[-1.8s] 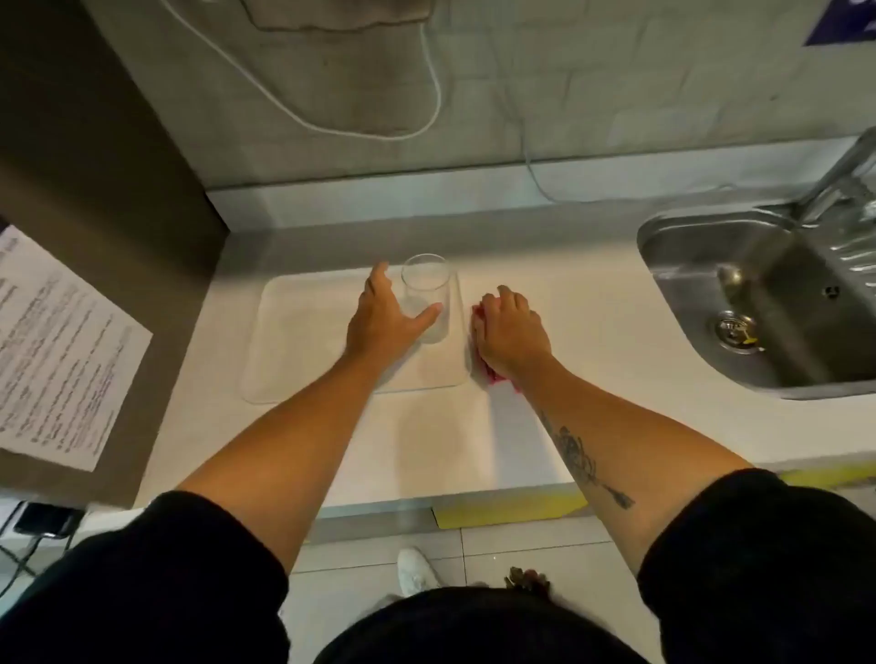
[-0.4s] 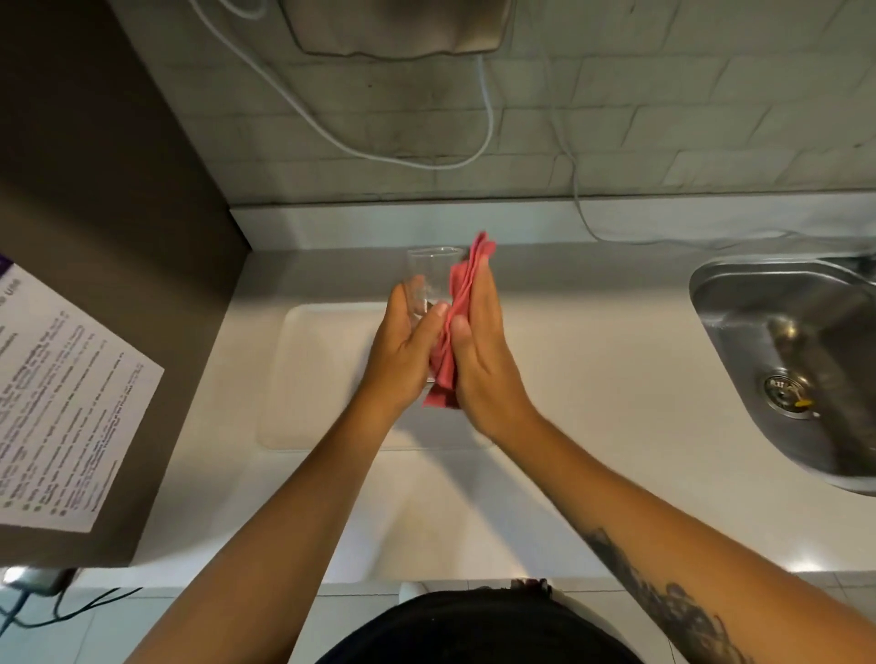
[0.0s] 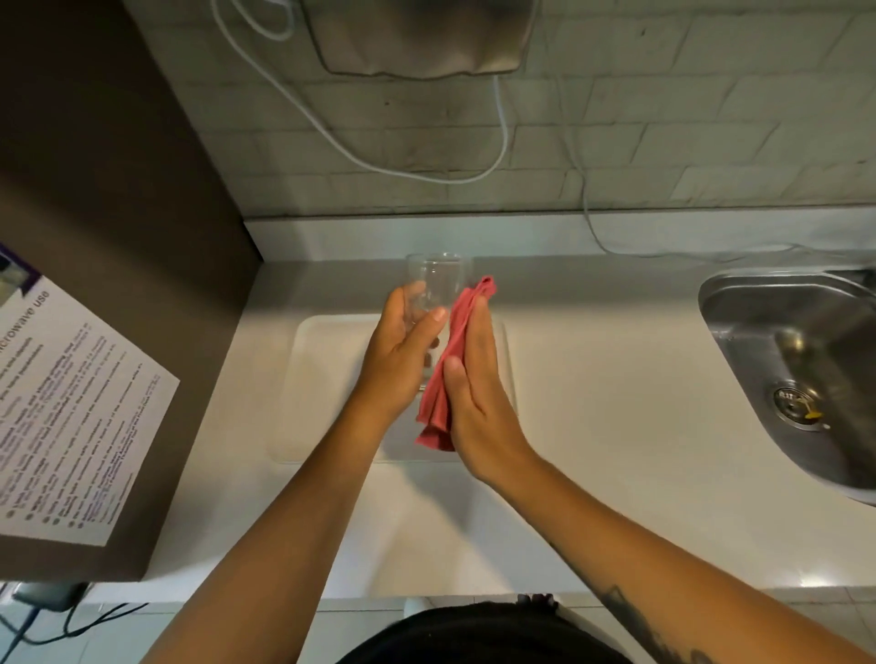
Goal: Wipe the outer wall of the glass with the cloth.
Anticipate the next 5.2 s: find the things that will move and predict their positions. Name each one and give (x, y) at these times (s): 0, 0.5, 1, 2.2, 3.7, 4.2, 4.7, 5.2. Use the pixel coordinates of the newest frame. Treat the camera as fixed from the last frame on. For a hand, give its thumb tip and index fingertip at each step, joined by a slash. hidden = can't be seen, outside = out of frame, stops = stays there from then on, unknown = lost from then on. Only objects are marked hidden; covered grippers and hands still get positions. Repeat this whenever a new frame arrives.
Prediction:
clear drinking glass: (438, 312) (456, 313) (437, 307) (453, 309) (454, 289) (454, 294) (437, 305) (428, 290)
pink cloth: (452, 366) (479, 303) (456, 344) (475, 313) (458, 350) (470, 344) (458, 323) (439, 349)
left hand: (440, 307)/(433, 282) (463, 296)/(460, 279) (445, 296)/(451, 282) (447, 298)/(434, 280) (444, 283)/(436, 263) (467, 296)/(432, 247) (425, 291)/(410, 252) (414, 274)/(407, 240)
right hand: (451, 347)/(474, 289) (491, 271)/(500, 231) (464, 325)/(487, 269) (489, 278)/(508, 226) (467, 327)/(499, 256) (472, 319)/(501, 259) (467, 305)/(488, 243) (454, 320)/(481, 254)

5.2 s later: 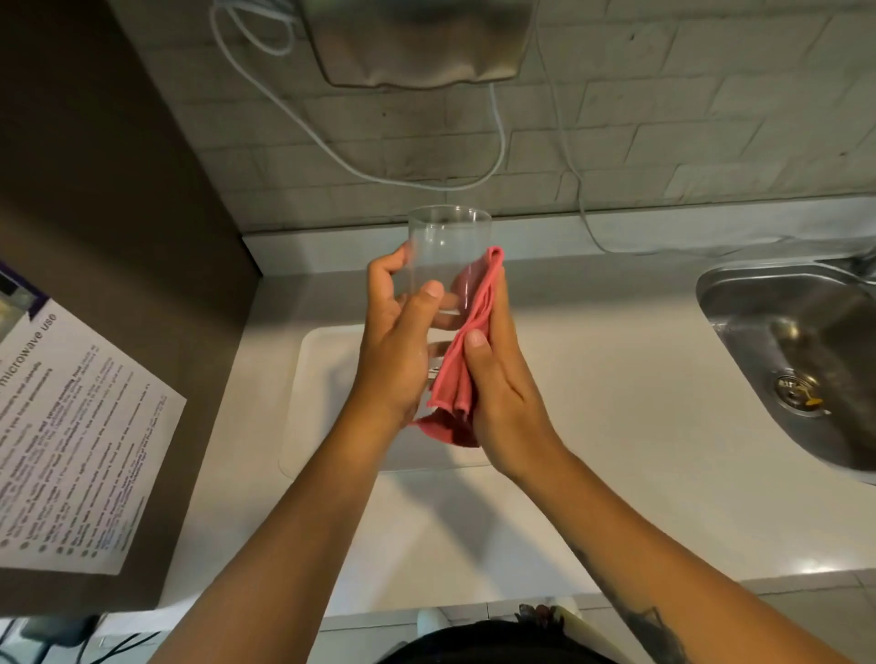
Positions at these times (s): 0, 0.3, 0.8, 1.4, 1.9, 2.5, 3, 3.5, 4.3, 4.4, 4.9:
clear drinking glass: (446, 294) (447, 287) (457, 300) (464, 293) (450, 288) (460, 294) (447, 275) (462, 282) (442, 285) (447, 290) (457, 314)
pink cloth: (461, 353) (466, 333) (476, 342) (484, 329) (461, 353) (484, 294) (459, 335) (479, 348) (460, 337) (463, 344) (486, 297)
left hand: (432, 279)/(421, 246) (431, 277)/(428, 247) (438, 285)/(439, 254) (446, 278)/(431, 234) (447, 277)/(418, 234) (448, 278)/(434, 239) (438, 269)/(421, 230) (478, 287)/(422, 218) (438, 276)/(414, 232) (445, 280)/(420, 232) (451, 294)/(436, 256)
right hand: (474, 323)/(496, 257) (479, 298)/(497, 237) (487, 308)/(501, 245) (501, 292)/(510, 242) (472, 324)/(496, 254) (501, 259)/(508, 204) (481, 301)/(505, 234) (481, 327)/(504, 252) (473, 307)/(496, 234) (473, 315)/(490, 244) (495, 269)/(501, 208)

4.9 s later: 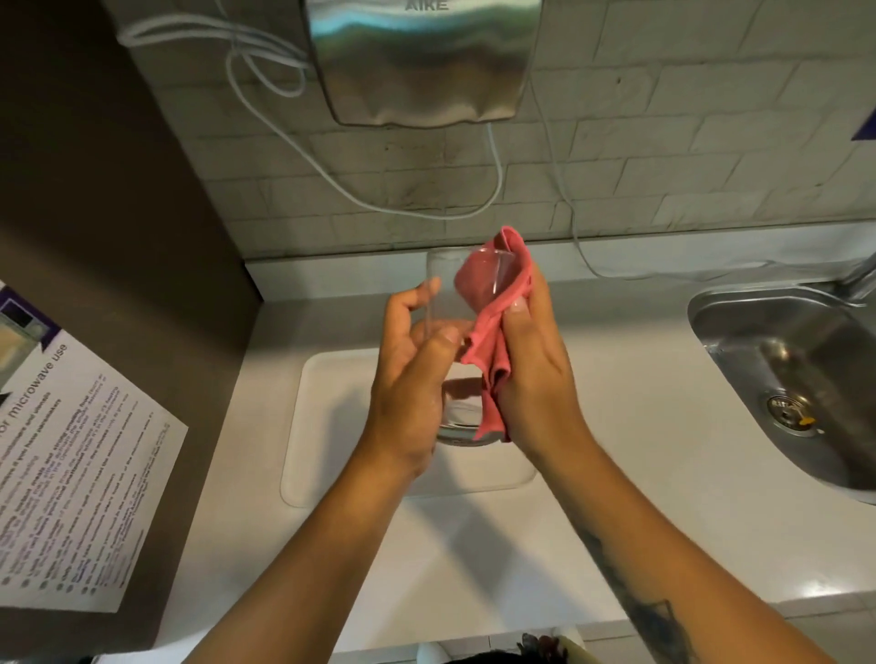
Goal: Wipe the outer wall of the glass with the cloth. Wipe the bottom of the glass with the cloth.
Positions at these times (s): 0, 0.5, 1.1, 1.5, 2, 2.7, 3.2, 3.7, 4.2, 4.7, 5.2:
clear drinking glass: (465, 342) (448, 321) (467, 333) (459, 328) (453, 329) (450, 338) (439, 316) (464, 313) (440, 300) (426, 277) (421, 280)
pink cloth: (493, 326) (461, 370) (498, 334) (481, 363) (478, 330) (479, 319) (457, 364) (482, 368) (469, 363) (473, 329) (475, 319)
left hand: (461, 324)/(444, 287) (444, 310)/(430, 273) (480, 327)/(439, 292) (460, 310)/(440, 289) (450, 305)/(439, 288) (443, 312)/(439, 295) (436, 296)/(422, 278) (459, 323)/(430, 261) (425, 299)/(410, 281) (445, 274)/(392, 255) (444, 278)/(381, 254)
right hand: (502, 299)/(505, 241) (478, 339)/(500, 271) (509, 304)/(519, 246) (493, 326)/(485, 269) (490, 308)/(505, 241) (494, 284)/(496, 226) (463, 339)/(486, 263) (504, 322)/(488, 276) (461, 349)/(475, 271) (449, 334)/(467, 264) (477, 302)/(469, 278)

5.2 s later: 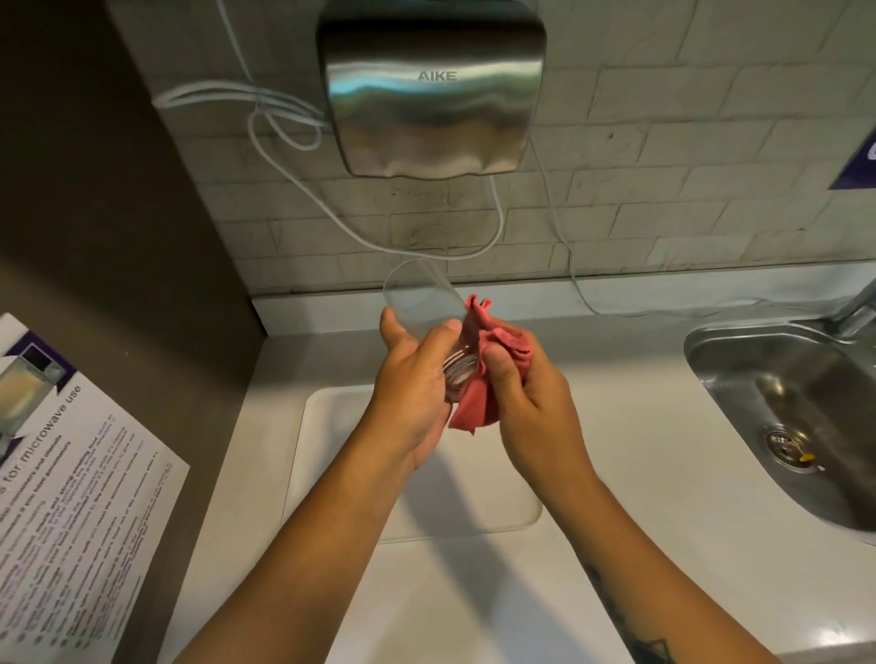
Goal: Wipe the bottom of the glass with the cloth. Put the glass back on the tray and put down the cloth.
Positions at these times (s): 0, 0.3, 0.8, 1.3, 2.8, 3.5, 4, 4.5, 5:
clear drinking glass: (430, 323) (437, 324) (429, 332) (436, 332) (461, 346) (474, 358) (454, 397) (469, 399) (486, 399)
pink cloth: (485, 364) (487, 374) (494, 373) (499, 374) (492, 352) (489, 400) (536, 444) (563, 441) (592, 429)
left hand: (452, 322)/(391, 297) (456, 327)/(404, 301) (444, 330)/(390, 299) (448, 326)/(401, 299) (472, 368)/(421, 282) (484, 363)/(446, 303) (467, 416)/(436, 377) (494, 426)/(447, 392) (569, 400)/(580, 389)
right hand: (486, 347)/(478, 324) (461, 372)/(480, 326) (477, 368)/(481, 335) (455, 408)/(478, 317) (482, 312)/(485, 262) (505, 348)/(473, 325) (552, 420)/(531, 412) (580, 421)/(559, 408) (602, 417)/(588, 396)

